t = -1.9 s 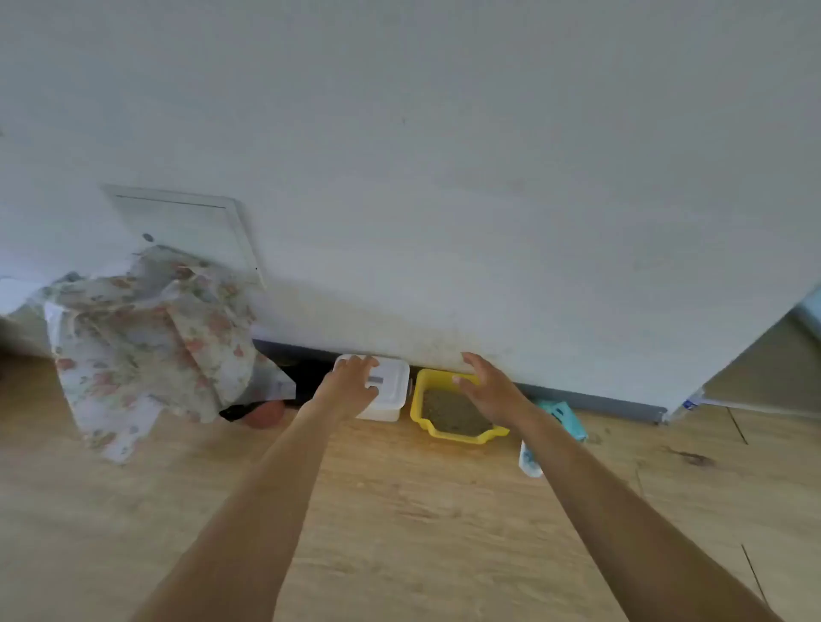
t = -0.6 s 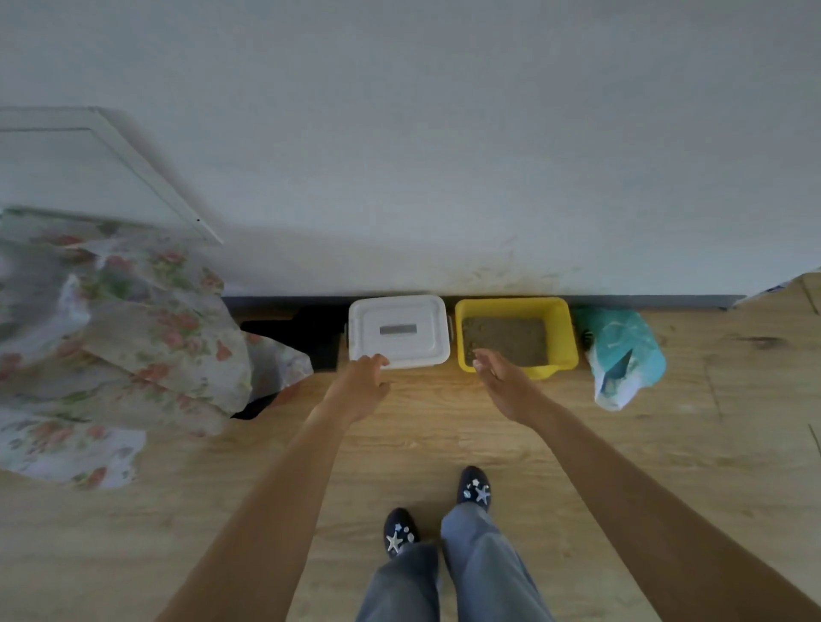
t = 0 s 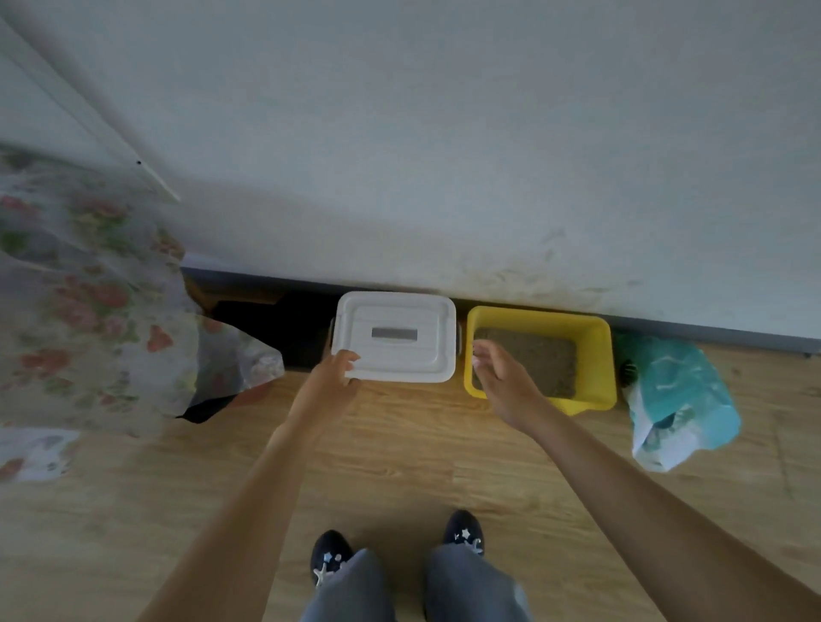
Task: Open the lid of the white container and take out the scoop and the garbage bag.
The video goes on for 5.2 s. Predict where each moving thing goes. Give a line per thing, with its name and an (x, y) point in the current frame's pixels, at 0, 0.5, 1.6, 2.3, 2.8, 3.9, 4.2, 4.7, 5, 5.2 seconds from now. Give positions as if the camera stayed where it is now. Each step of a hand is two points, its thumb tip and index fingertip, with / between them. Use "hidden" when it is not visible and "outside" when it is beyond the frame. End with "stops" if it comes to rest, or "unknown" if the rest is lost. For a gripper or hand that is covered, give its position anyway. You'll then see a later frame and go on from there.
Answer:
white plastic lid with grey handle: (394, 335) (394, 335) (394, 335) (395, 334) (395, 335) (394, 338) (393, 340) (386, 356) (383, 380) (381, 398)
left hand: (354, 378)/(357, 354) (354, 365)/(358, 349) (355, 331)/(353, 313) (340, 326)/(335, 311) (336, 328)/(338, 317) (337, 331)/(347, 332) (337, 330)/(347, 333) (323, 348)/(330, 342) (316, 374)/(324, 367) (313, 393)/(323, 388)
right hand: (473, 355)/(471, 338) (452, 357)/(452, 346) (442, 332)/(447, 313) (448, 330)/(461, 315) (453, 334)/(463, 321) (447, 333)/(451, 319) (446, 337)/(452, 321) (442, 349)/(448, 331) (440, 377)/(446, 357) (438, 398)/(443, 379)

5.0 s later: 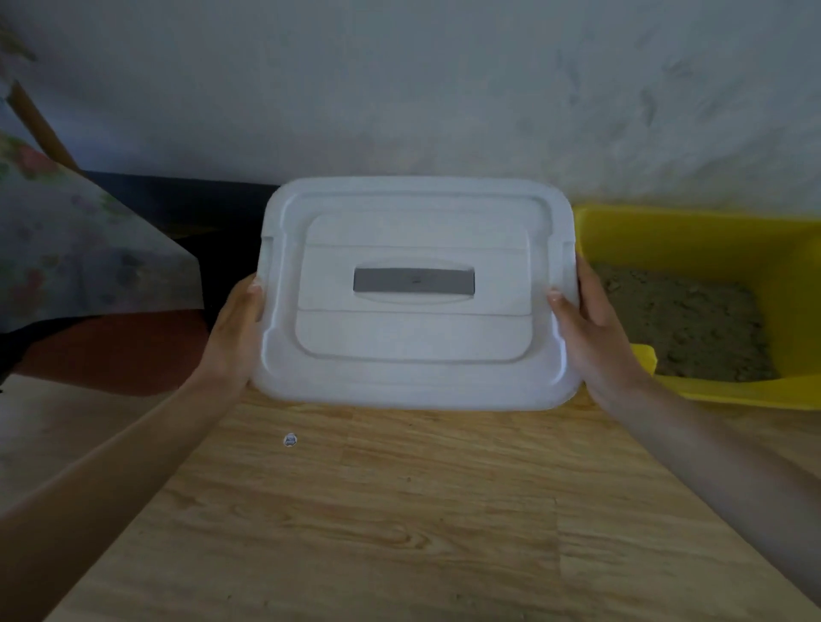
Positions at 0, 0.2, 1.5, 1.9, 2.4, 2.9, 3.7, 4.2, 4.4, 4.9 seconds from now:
white plastic lid with grey handle: (414, 286) (410, 328) (415, 440) stops
left hand: (258, 282)/(282, 279) (246, 327)/(274, 321) (301, 429)/(307, 403) (306, 425)/(301, 395) (307, 441)/(295, 403) (317, 412)/(317, 397) (338, 322)/(352, 311) (359, 261)/(372, 247) (382, 220)/(396, 214) (413, 279)/(415, 277)
right hand: (550, 287)/(559, 244) (549, 337)/(558, 293) (507, 451)/(529, 414) (501, 447)/(527, 407) (500, 450)/(527, 406) (504, 441)/(511, 404) (484, 343)/(470, 331) (493, 258)/(475, 249) (500, 201)/(483, 198) (452, 261)/(443, 260)

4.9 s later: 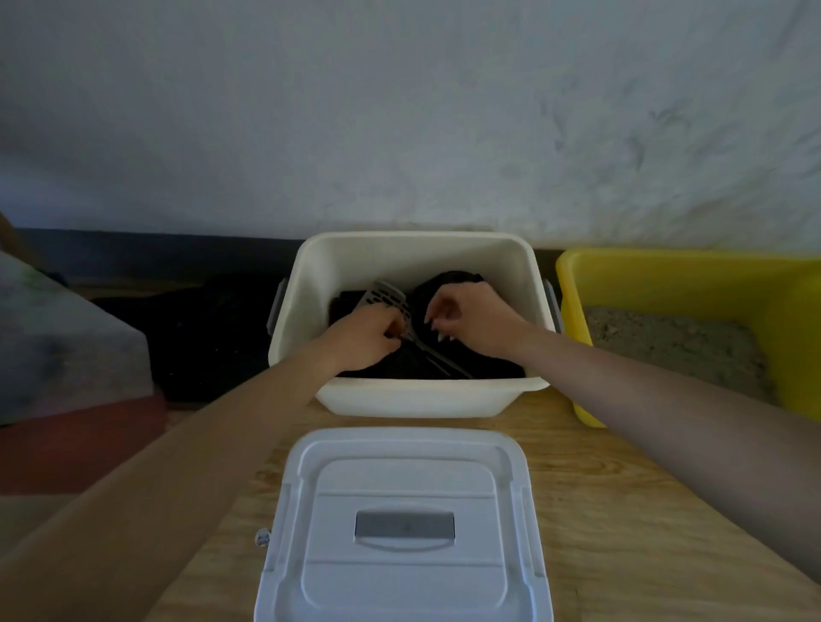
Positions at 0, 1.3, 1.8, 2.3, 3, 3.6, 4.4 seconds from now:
grey slotted litter scoop: (402, 317) (405, 306) (442, 262) (563, 236) (767, 346) (739, 378) (702, 382)
left hand: (398, 339)/(400, 336) (396, 337)/(401, 337) (405, 337)/(410, 341) (450, 330)/(453, 336) (477, 332)/(483, 339) (486, 341)/(493, 345) (466, 338)/(476, 337)
right hand: (440, 320)/(430, 319) (436, 340)/(440, 326) (481, 304)/(487, 297) (582, 289)/(593, 278) (758, 391)/(780, 419) (723, 410)/(749, 433) (698, 355)/(726, 354)

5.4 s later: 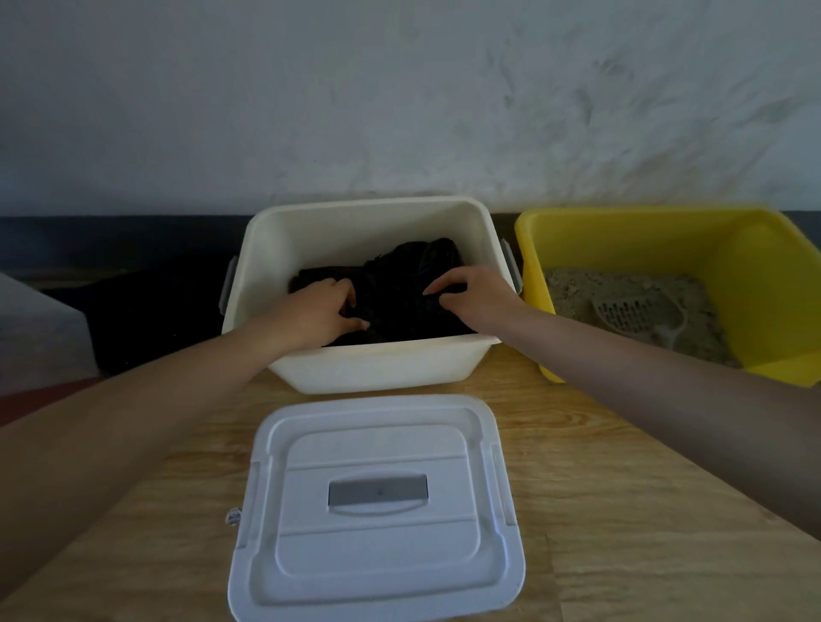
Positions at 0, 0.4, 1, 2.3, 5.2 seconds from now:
black plastic garbage bag: (404, 295) (402, 297) (383, 295) (488, 221) (794, 385)
left hand: (369, 321)/(352, 303) (370, 342)/(352, 318) (352, 270)/(336, 263) (462, 104)/(450, 134) unknown
right hand: (440, 292)/(423, 289) (438, 310)/(431, 306) (433, 313)/(440, 295) (551, 238)/(586, 180) outside

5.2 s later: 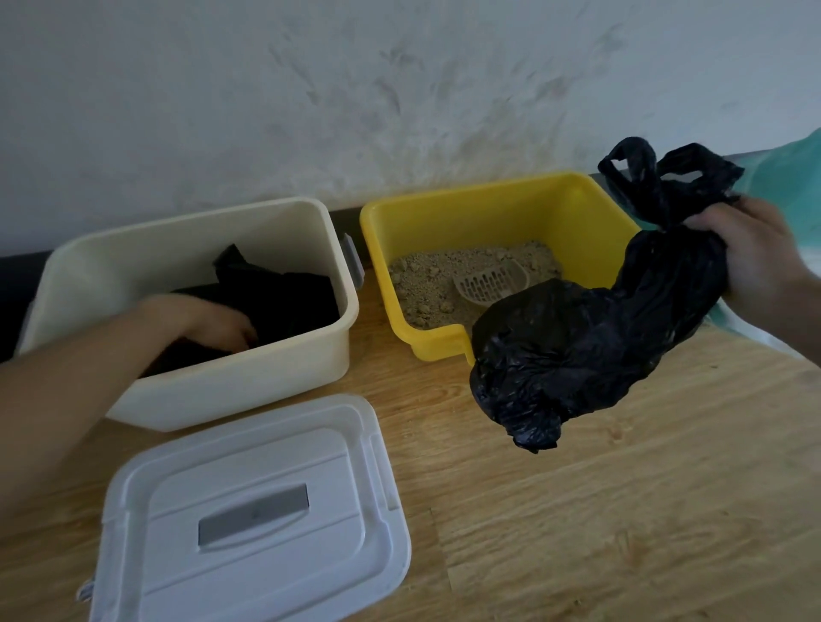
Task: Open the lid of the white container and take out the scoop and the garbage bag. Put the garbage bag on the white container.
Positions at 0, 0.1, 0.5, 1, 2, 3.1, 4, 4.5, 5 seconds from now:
black plastic garbage bag: (609, 321) (607, 322) (608, 322) (593, 330) (530, 375) (554, 541) (554, 495) (576, 479) (551, 492)
right hand: (679, 217)/(695, 228) (672, 220)/(686, 238) (663, 217)/(669, 231) (619, 235)/(622, 222) (664, 373)/(640, 354) (599, 487)/(579, 491) (557, 422)/(566, 431) (587, 405)/(601, 403) (567, 463)/(534, 460)

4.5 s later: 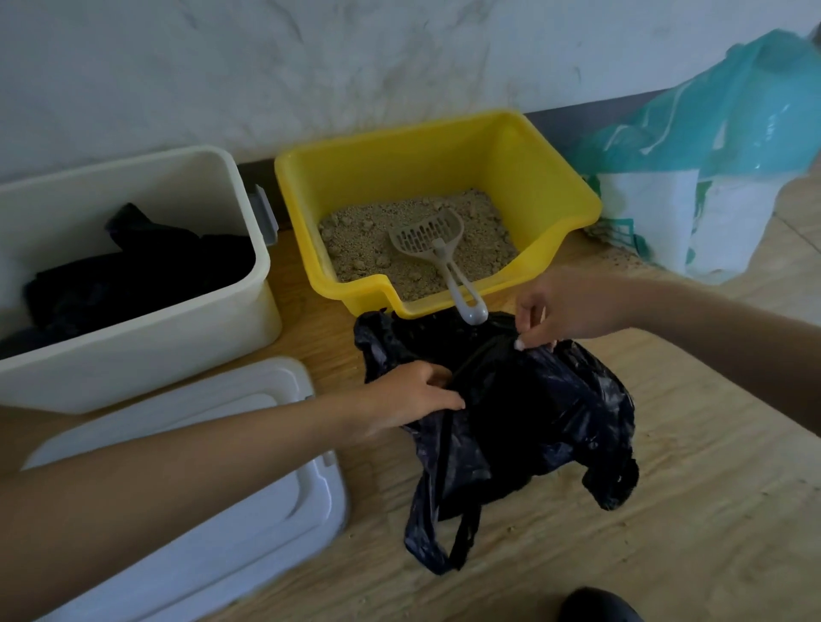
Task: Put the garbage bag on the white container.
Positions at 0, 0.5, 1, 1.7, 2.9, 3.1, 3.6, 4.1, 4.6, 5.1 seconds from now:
black plastic garbage bag: (500, 417) (476, 432) (452, 413) (451, 442) (442, 380) (449, 381) (455, 389) (465, 379) (469, 380) (453, 380)
left hand: (468, 396)/(470, 390) (445, 331)/(448, 354) (378, 352)/(404, 319) (419, 448)/(414, 409) (365, 392)/(325, 379) (341, 378)/(350, 378) (337, 406)/(375, 371) (399, 347)/(417, 359) (398, 424)/(440, 376) (337, 398)/(401, 361)
right hand: (508, 345)/(522, 342) (491, 403)/(463, 403) (537, 420)/(487, 369) (474, 425)/(451, 407) (491, 398)/(487, 386) (500, 415)/(478, 409) (546, 380)/(481, 354) (512, 368)/(501, 372) (542, 361)/(481, 333) (510, 353)/(487, 344)

